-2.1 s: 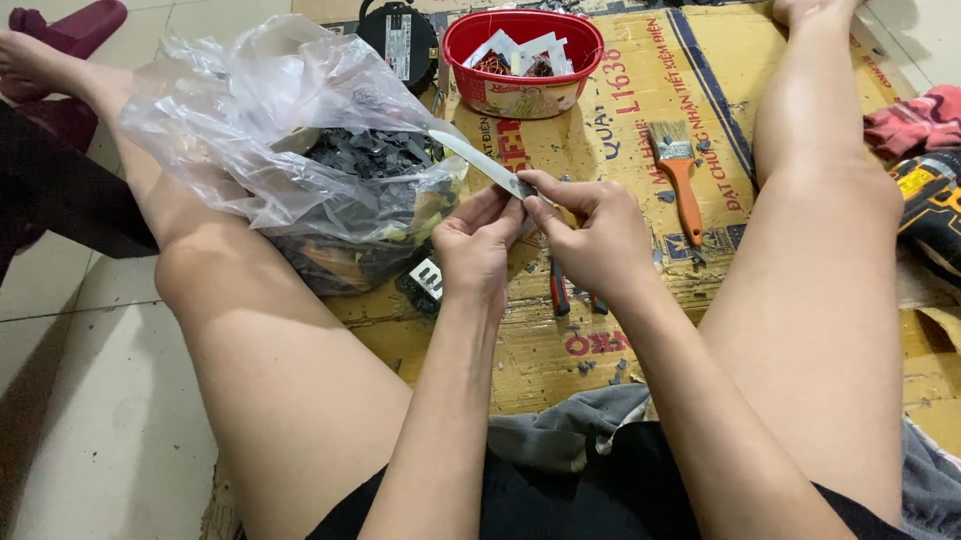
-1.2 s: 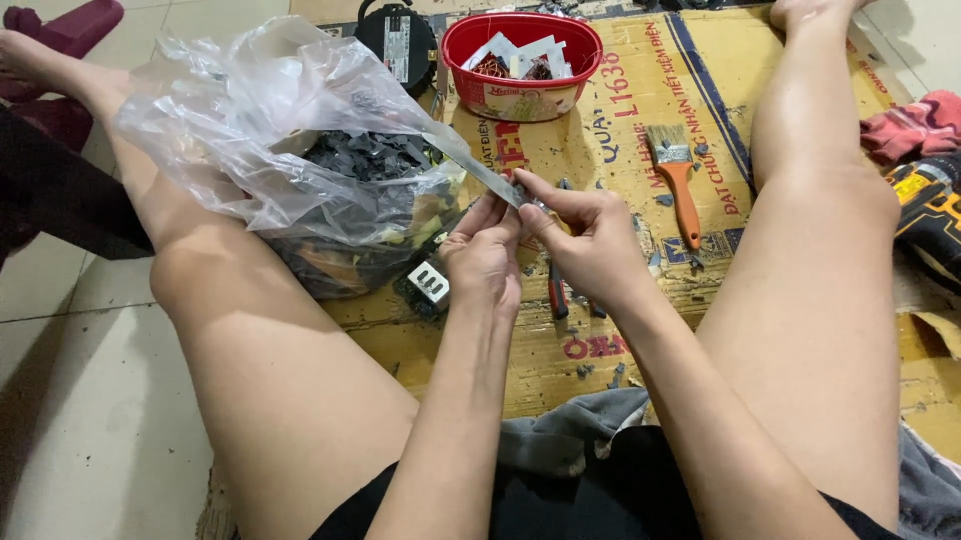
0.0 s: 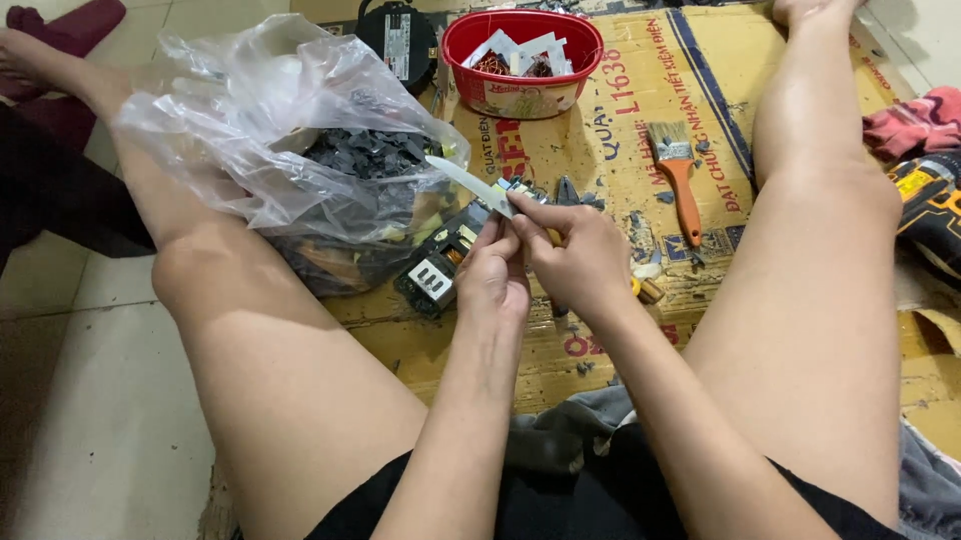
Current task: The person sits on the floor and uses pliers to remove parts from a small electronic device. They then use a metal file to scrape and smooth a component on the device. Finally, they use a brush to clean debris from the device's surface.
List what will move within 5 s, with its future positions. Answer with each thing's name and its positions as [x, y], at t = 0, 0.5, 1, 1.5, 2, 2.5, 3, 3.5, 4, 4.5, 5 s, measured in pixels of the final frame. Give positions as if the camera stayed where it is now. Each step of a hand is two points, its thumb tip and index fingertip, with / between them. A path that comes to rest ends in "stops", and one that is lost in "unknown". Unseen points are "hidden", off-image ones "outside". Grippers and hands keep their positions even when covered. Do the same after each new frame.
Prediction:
yellow-handled knife: [506, 208] [521, 208] [518, 214] [519, 207] [553, 197] [651, 206] [678, 198] [678, 222] stops
circuit board with white socket: [459, 245] [459, 245] [459, 245] [459, 245] [459, 245] [459, 245] [494, 231] [494, 228] [514, 229] [564, 222] [534, 226]
left hand: [521, 232]/[494, 208] [526, 214]/[511, 195] [520, 219]/[504, 201] [522, 219]/[509, 209] [470, 212]/[492, 227] [456, 238]/[458, 242] [436, 245]/[449, 239] [443, 235]/[444, 225] [478, 234]/[471, 228] [479, 230]/[469, 225] [484, 203]/[476, 200]
right hand: [518, 228]/[513, 197] [534, 224]/[529, 194] [528, 231]/[522, 197] [533, 227]/[526, 200] [561, 206]/[558, 188] [628, 242]/[649, 203] [616, 240]/[617, 208] [594, 243]/[589, 217] [587, 248]/[594, 215] [595, 240]/[593, 232] [617, 253]/[623, 246]

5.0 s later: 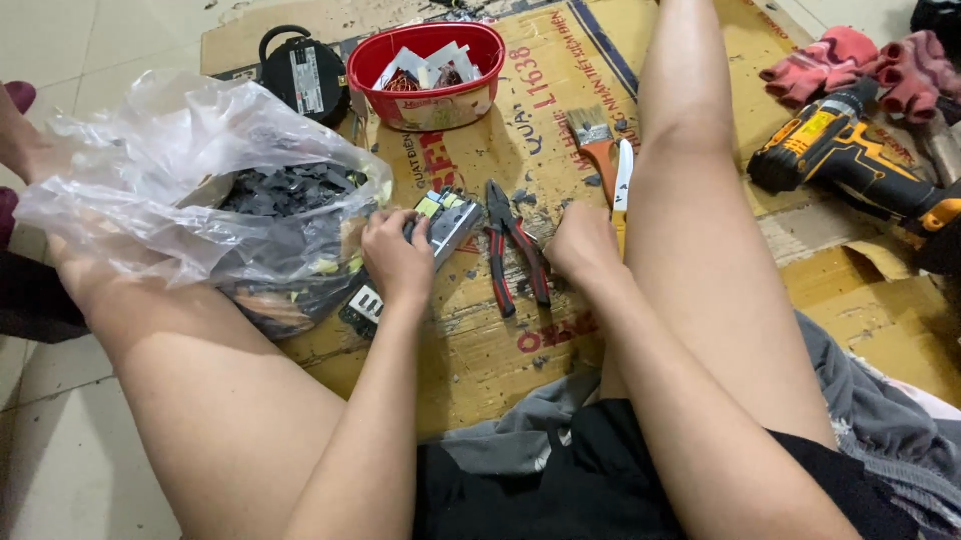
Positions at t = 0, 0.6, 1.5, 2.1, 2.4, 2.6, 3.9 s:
circuit board with white socket: [416, 252] [408, 257] [462, 250] [466, 250] [461, 251] [461, 252] [491, 258]
wooden-handled metal tool: hidden [554, 260] [563, 208] [551, 200] [549, 200] [550, 202] [568, 200]
left hand: [426, 222]/[418, 220] [449, 222]/[400, 210] [453, 247]/[389, 219] [453, 248]/[394, 218] [448, 248]/[391, 218] [446, 249]/[390, 218] [451, 277]/[403, 228]
right hand: [560, 249]/[568, 240] [551, 280]/[553, 260] [535, 195]/[548, 201] [524, 193]/[541, 207] [523, 197]/[532, 221] [524, 196]/[532, 217] [547, 191]/[553, 208]

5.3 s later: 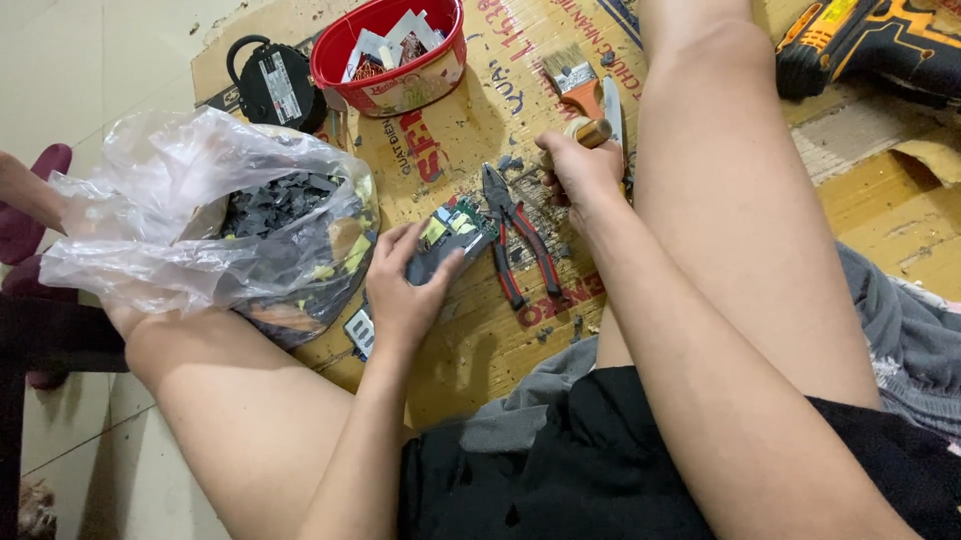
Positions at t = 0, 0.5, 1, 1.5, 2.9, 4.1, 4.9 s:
wooden-handled metal tool: [565, 145] [569, 144] [584, 128] [517, 136] [370, 213] [416, 167] [510, 116]
left hand: [464, 252]/[427, 220] [425, 240]/[422, 232] [443, 244]/[414, 233] [441, 247]/[419, 245] [435, 252]/[428, 246] [453, 226]/[439, 214] [445, 228]/[433, 223]
right hand: [544, 140]/[555, 155] [551, 140]/[562, 154] [560, 121]/[576, 134] [493, 68]/[511, 107] [344, 209]/[376, 225] [393, 124]/[415, 134] [481, 86]/[497, 95]

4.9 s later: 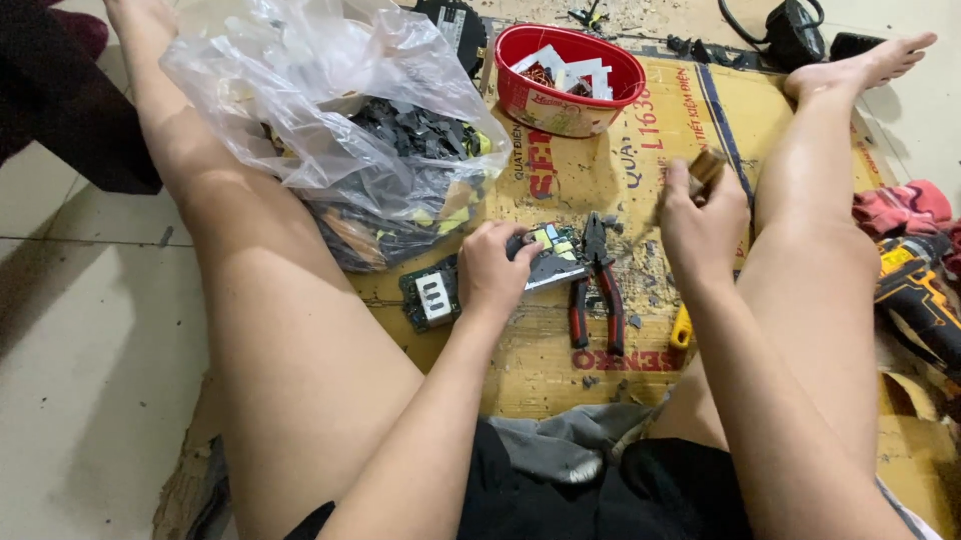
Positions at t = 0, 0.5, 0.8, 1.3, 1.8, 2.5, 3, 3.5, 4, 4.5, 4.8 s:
wooden-handled metal tool: [673, 198] [614, 276] [628, 261] [663, 230] [596, 213] [573, 198] [569, 199] [574, 202] [556, 203] [577, 202] [570, 201]
red and black pliers: [596, 280] [596, 280] [606, 276] [632, 268] [620, 284] stops
right hand: [673, 164]/[670, 177] [593, 290]/[612, 297] [627, 278]/[627, 274] [651, 232]/[661, 244] [593, 182]/[587, 221] [560, 173]/[580, 212] [556, 177]/[572, 216] [558, 180]/[578, 218] [536, 189]/[561, 221] [555, 193]/[574, 222] [550, 186]/[574, 225]

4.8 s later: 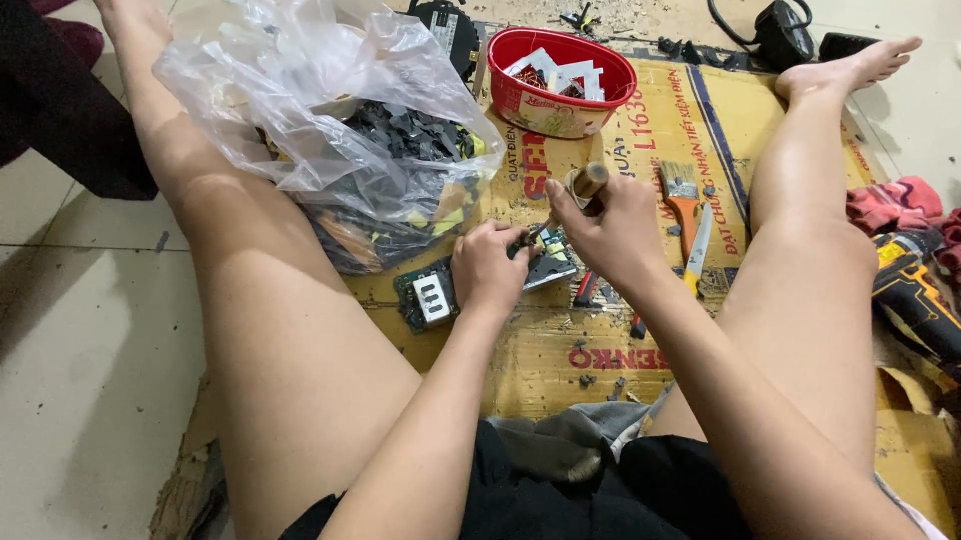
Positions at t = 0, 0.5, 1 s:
left hand: [531, 253]/[527, 237] [516, 241]/[521, 223] [612, 156]/[599, 196]
right hand: [548, 186]/[572, 224] [545, 188]/[563, 216] [558, 219]/[568, 229]

